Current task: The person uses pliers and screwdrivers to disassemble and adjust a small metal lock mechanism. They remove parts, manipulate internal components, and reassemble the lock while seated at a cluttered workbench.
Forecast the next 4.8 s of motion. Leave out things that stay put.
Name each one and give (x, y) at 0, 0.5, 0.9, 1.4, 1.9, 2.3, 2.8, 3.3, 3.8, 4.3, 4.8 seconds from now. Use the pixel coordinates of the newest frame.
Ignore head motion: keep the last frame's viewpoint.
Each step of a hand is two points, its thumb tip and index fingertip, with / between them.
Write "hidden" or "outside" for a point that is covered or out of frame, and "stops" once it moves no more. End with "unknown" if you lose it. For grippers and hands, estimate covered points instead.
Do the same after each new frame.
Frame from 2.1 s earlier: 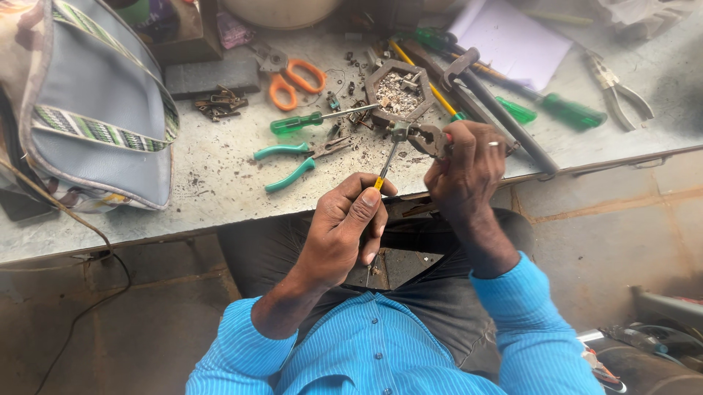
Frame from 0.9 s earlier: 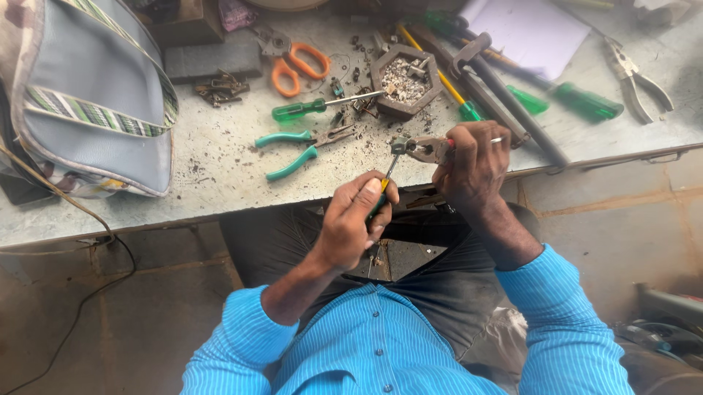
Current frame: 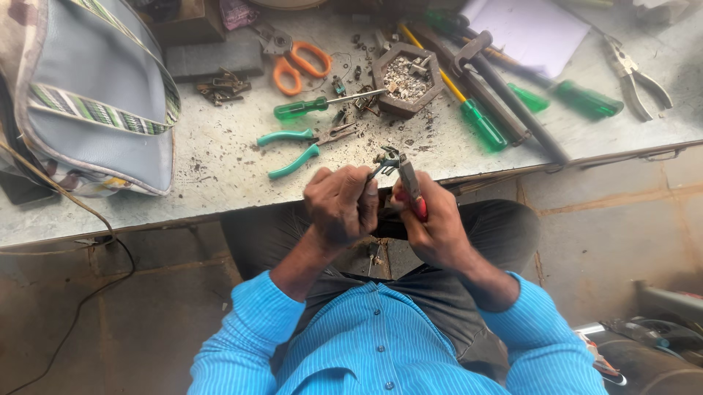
small green-handled screwdriver with yellow sleeve: (368, 180) (352, 191) (356, 201) (351, 208) (346, 207) (341, 205) (339, 202) (326, 207) (314, 235) (304, 233) (263, 237)
red-handled combination pliers: (414, 195) (415, 227) (419, 230) (413, 236) (406, 232) (394, 230) (378, 217) (362, 215) (353, 201) (376, 175) (361, 192)
small metal lock mechanism: (388, 161) (376, 182) (375, 196) (367, 204) (361, 204) (355, 198) (348, 186) (326, 183) (310, 183) (334, 179) hidden
left hand: (374, 174)/(371, 175) (356, 190)/(348, 189) (355, 199)/(348, 198) (355, 207)/(347, 203) (350, 208)/(343, 206) (347, 211)/(345, 207) (338, 205)/(342, 204) (323, 216)/(329, 222) (305, 219)/(320, 230) (291, 236)/(303, 233) (289, 231)/(259, 195)
right hand: (397, 201)/(399, 197) (404, 248)/(389, 233) (410, 249)/(390, 225) (405, 255)/(384, 237) (399, 253)/(388, 251) (380, 251)/(370, 242) (359, 232)/(355, 221) (349, 227)/(352, 216) (347, 199)/(350, 186) (393, 173)/(382, 161) (352, 207)/(354, 193)

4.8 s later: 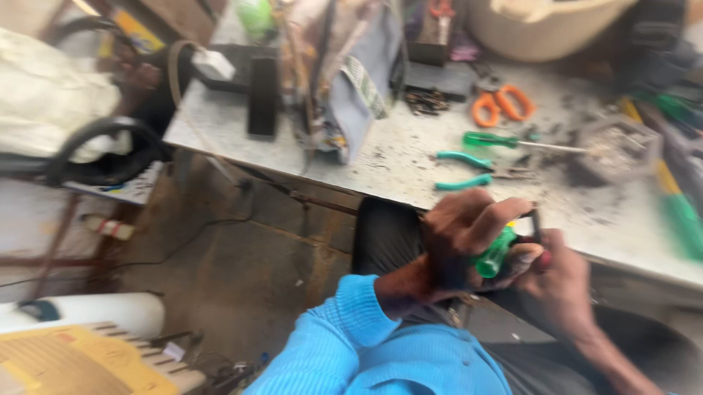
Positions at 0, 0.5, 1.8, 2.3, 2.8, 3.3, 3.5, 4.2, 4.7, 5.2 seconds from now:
small green-handled screwdriver with yellow sleeve: (501, 241) (516, 221) (547, 218) (558, 227) (565, 228) (564, 228) (559, 233) (543, 248) (506, 241) (522, 229)
red-handled combination pliers: (539, 247) (523, 284) (543, 294) (539, 299) (525, 295) (518, 297) (515, 297) (514, 314) (516, 324) (541, 323)
small metal lock mechanism: hidden hidden hidden hidden hidden hidden hidden (490, 275) (481, 291) (511, 269)
left hand: (536, 248)/(518, 202) (555, 216)/(542, 209) (597, 220)/(573, 209) (604, 229)/(580, 220) (605, 230)/(586, 221) (610, 230)/(592, 223) (615, 241)/(602, 223) (573, 173)/(559, 195) (523, 170)/(527, 190) (537, 270)/(513, 212)
right hand: (522, 258)/(528, 245) (511, 290)/(520, 276) (525, 302)/(519, 293) (525, 332)/(508, 289) (514, 308)/(500, 282) (496, 315)/(492, 312) (494, 308)/(495, 310) (488, 321)/(502, 322) (505, 334)/(511, 323) (516, 341)/(519, 337)

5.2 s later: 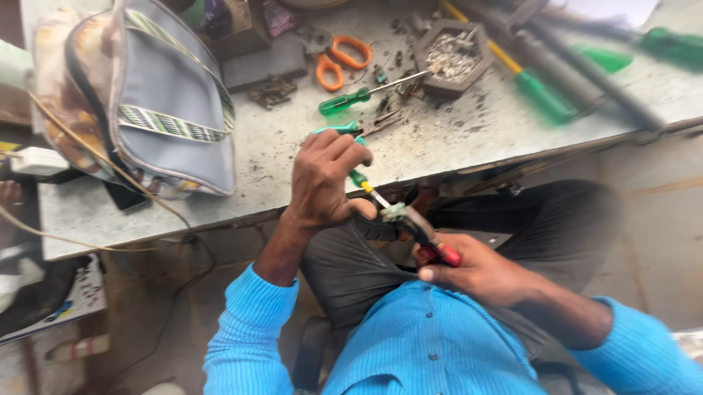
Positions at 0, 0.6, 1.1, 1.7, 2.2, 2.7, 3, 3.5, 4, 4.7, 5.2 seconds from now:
small green-handled screwdriver with yellow sleeve: (364, 183) (362, 167) (363, 172) (357, 176) (355, 176) (352, 178) (361, 170) (379, 176) hidden hidden (383, 241)
red-handled combination pliers: (434, 246) (434, 224) (428, 232) (425, 241) (424, 238) (424, 243) (428, 234) (437, 225) (428, 221) (435, 209) (421, 189)
small metal lock mechanism: (392, 213) (381, 182) (388, 194) (392, 219) (389, 218) (390, 223) (396, 210) (409, 204) (393, 205) (392, 207) (371, 209)
left hand: (380, 219)/(359, 167) (378, 198)/(370, 173) (390, 210)/(368, 177) (387, 215)/(360, 187) (374, 172)/(351, 188) (390, 180)/(353, 175) (404, 232)/(361, 180) (412, 213)/(381, 183) (392, 229)/(380, 202) (378, 233)/(410, 219) (332, 214)/(398, 234)
right hand: (419, 274)/(424, 267) (432, 246)/(408, 243) (421, 252)/(397, 241) (420, 260)/(410, 261) (417, 280)/(409, 267) (407, 268)/(419, 268) (403, 255)/(397, 246) (413, 236)/(401, 222) (408, 226)/(411, 218) (424, 211)/(419, 195) (401, 189)/(414, 168)

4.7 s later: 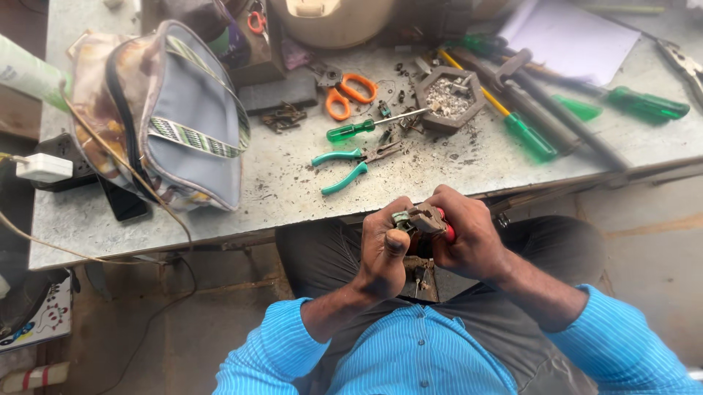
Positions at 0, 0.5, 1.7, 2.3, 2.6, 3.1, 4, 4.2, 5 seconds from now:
small green-handled screwdriver with yellow sleeve: hidden (395, 249) (320, 200) (315, 198) (321, 195) (324, 191) (346, 212) (350, 218) (366, 237)
red-handled combination pliers: (440, 225) (438, 202) (390, 236) (400, 247) (405, 254) (401, 273) (416, 261) (414, 246) (440, 167)
small metal lock mechanism: (402, 221) (384, 220) (337, 211) (353, 225) (360, 231) (362, 246) (377, 233) (374, 221) (366, 209)
left hand: (396, 238)/(418, 232) (351, 221)/(408, 245) (329, 213)/(328, 201) (359, 233)/(334, 202) (357, 232)/(341, 208) (360, 236)/(346, 222) (371, 258)/(345, 214) (372, 245)/(367, 228) (345, 209)/(367, 255)
right hand: (429, 227)/(426, 211) (410, 204)/(425, 184) (372, 246)/(359, 237) (382, 257)/(385, 255) (389, 260)/(390, 261) (383, 287)/(386, 292) (390, 290)/(386, 276) (392, 259)/(390, 254) (422, 189)/(421, 178)

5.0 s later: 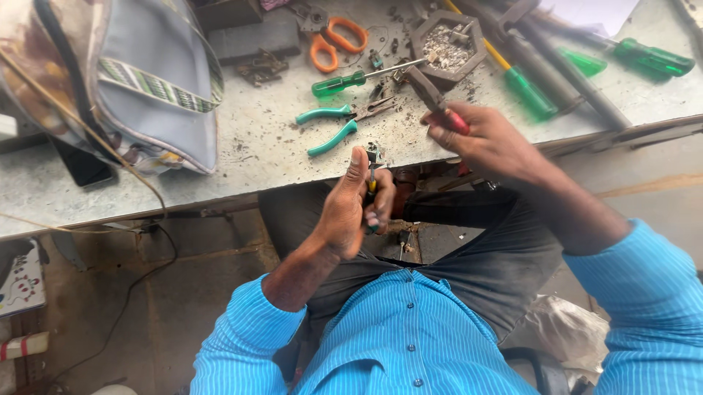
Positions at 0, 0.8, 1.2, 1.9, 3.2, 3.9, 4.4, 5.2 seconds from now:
small green-handled screwdriver with yellow sleeve: (371, 187) (354, 145) (381, 146) (392, 148) (378, 134) (363, 137) (365, 142) (360, 147)
red-handled combination pliers: (445, 114) (467, 107) stops
small metal lock mechanism: (371, 156) (362, 121) (391, 125) (401, 129) (411, 131) (391, 129) (392, 133) (392, 136)
left hand: (350, 155)/(371, 206) (350, 127)/(369, 159) (388, 139)/(396, 158) (398, 143)/(408, 163) (409, 137)/(414, 119) (383, 131)/(389, 128) (381, 138)/(388, 138) (380, 144)/(384, 151)
right hand: (430, 136)/(427, 125) (447, 112)/(474, 72) (406, 146)/(411, 101) (434, 123)/(430, 98) (431, 123)/(404, 134) (405, 137)/(396, 137) (396, 140)/(398, 119) (396, 143)/(387, 130)

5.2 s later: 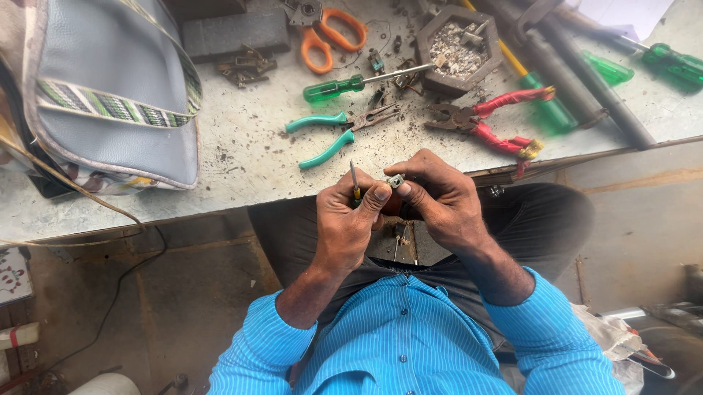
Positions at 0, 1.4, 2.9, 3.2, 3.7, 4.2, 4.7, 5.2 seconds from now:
small green-handled screwdriver with yellow sleeve: (357, 193) (335, 202) (326, 163) (350, 129) (359, 122) (371, 114) (387, 127) (387, 127)
small metal lock mechanism: (395, 181) (376, 185) hidden (398, 130) (323, 155) (285, 149) (308, 150) (332, 152)
left hand: (381, 194)/(386, 198) (370, 197)/(369, 185) (319, 152)/(324, 144) (359, 123)/(335, 96) (330, 157)/(329, 150) (282, 152)/(289, 145) (303, 140)/(306, 131) (337, 166)/(330, 144)
right hand: (399, 189)/(389, 173) (380, 197)/(377, 174) (392, 134)/(380, 128) (398, 143)/(397, 126) (364, 177)/(365, 150) (397, 157)/(385, 143) (504, 122)/(501, 112) (547, 121)/(558, 102)

